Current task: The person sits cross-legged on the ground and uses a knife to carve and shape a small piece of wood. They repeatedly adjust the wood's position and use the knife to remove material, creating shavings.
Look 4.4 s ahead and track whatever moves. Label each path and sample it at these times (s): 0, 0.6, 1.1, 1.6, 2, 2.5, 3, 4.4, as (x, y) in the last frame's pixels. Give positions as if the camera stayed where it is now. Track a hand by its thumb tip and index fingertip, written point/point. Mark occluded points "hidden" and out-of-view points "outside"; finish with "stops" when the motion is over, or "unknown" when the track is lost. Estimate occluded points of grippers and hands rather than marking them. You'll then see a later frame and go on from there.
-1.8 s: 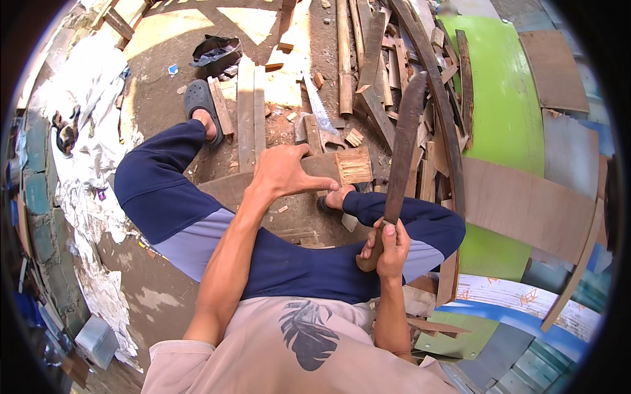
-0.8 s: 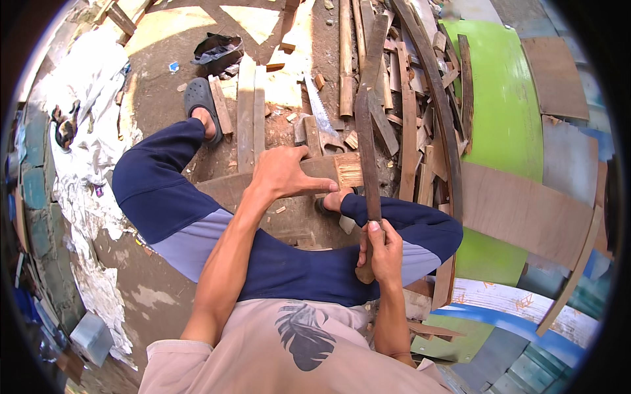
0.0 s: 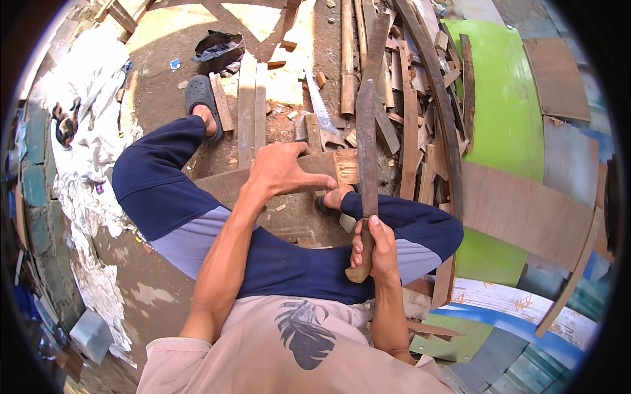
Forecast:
machete with wooden handle: (369, 177) (415, 179) (367, 178) (370, 174) (381, 172) (389, 175) (352, 181) (387, 173)
right hand: (375, 214)/(359, 230) (386, 218)/(372, 228) (371, 217)/(361, 231) (378, 216)/(361, 231) (380, 217)/(366, 229) (378, 218)/(365, 233) (368, 221)/(359, 235) (386, 218)/(372, 231)

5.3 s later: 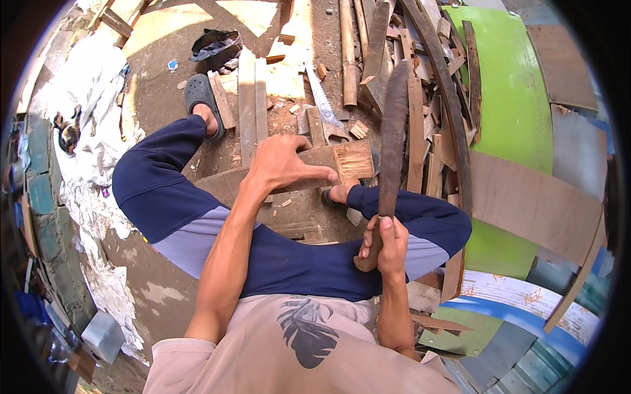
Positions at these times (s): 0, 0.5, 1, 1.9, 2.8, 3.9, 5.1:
machete with wooden handle: (390, 165) (375, 156) (406, 145) (389, 132) (386, 134) (427, 92) (392, 110)
long wooden plank with notched end: (262, 177) (263, 177) (263, 172) (277, 178) (264, 173) (268, 147) (116, 66)
left hand: (334, 180)/(300, 160) (327, 180)/(300, 156) (320, 155)/(297, 152) (335, 196)/(337, 158) (344, 140)/(328, 155) (222, 138)/(243, 135) (152, 52)/(141, 56)
right hand: (382, 215)/(368, 228) (368, 211)/(361, 226) (383, 193)/(378, 198) (354, 170)/(356, 170) (344, 176)/(348, 170) (384, 115)/(389, 106) (363, 125)/(364, 126)

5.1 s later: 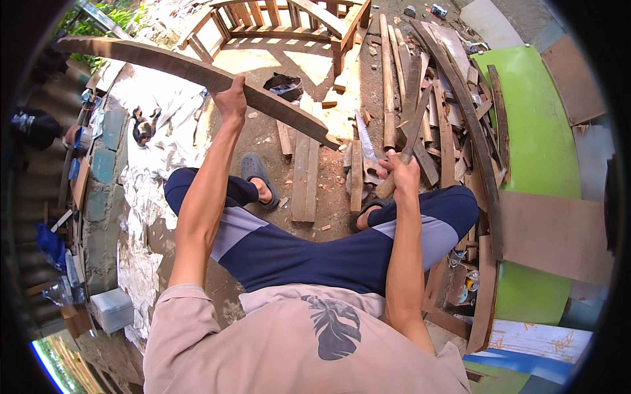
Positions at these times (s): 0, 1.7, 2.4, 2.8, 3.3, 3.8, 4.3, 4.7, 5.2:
machete with wooden handle: (412, 138) (328, 166) (314, 172) (313, 175) (321, 177) (337, 164) (327, 183) (340, 174) (329, 185)
long wooden plank with notched end: (212, 78) (215, 128) (222, 140) (224, 140) (231, 119) (252, 88) (248, 90) (247, 92) (237, 97)
left hand: (239, 75)/(230, 77) (225, 125)/(228, 117) (203, 128)/(212, 123) (205, 129)/(214, 124) (221, 103)/(219, 105) (251, 65)/(250, 84) (246, 67)/(246, 87) (243, 69)/(243, 87) (237, 76)/(235, 89)
right hand: (389, 150)/(391, 153) (326, 178)/(334, 178) (317, 189)/(322, 190) (315, 192)/(319, 193) (321, 189)/(326, 189) (333, 190)/(338, 193) (326, 205)/(333, 211) (334, 191)/(335, 198) (321, 193)/(322, 201)

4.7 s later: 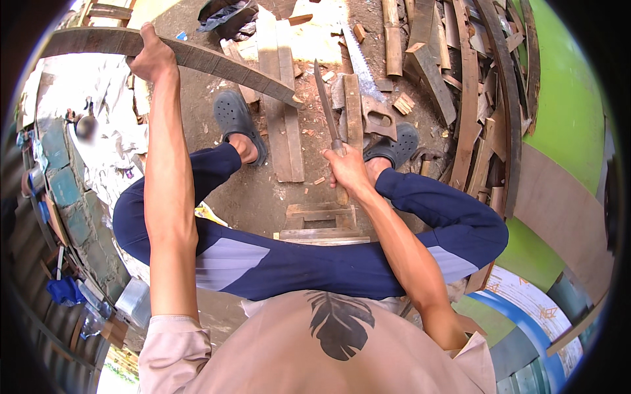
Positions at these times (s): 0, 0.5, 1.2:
machete with wooden handle: (330, 122) (316, 139) (371, 88)
long wooden plank with notched end: (166, 49) (153, 63) (161, 147)
left hand: (146, 25)/(159, 43) (139, 39)/(148, 52) (105, 153)/(118, 139)
right hand: (324, 151)/(326, 154) (308, 155)/(311, 161) (344, 102)/(345, 103)

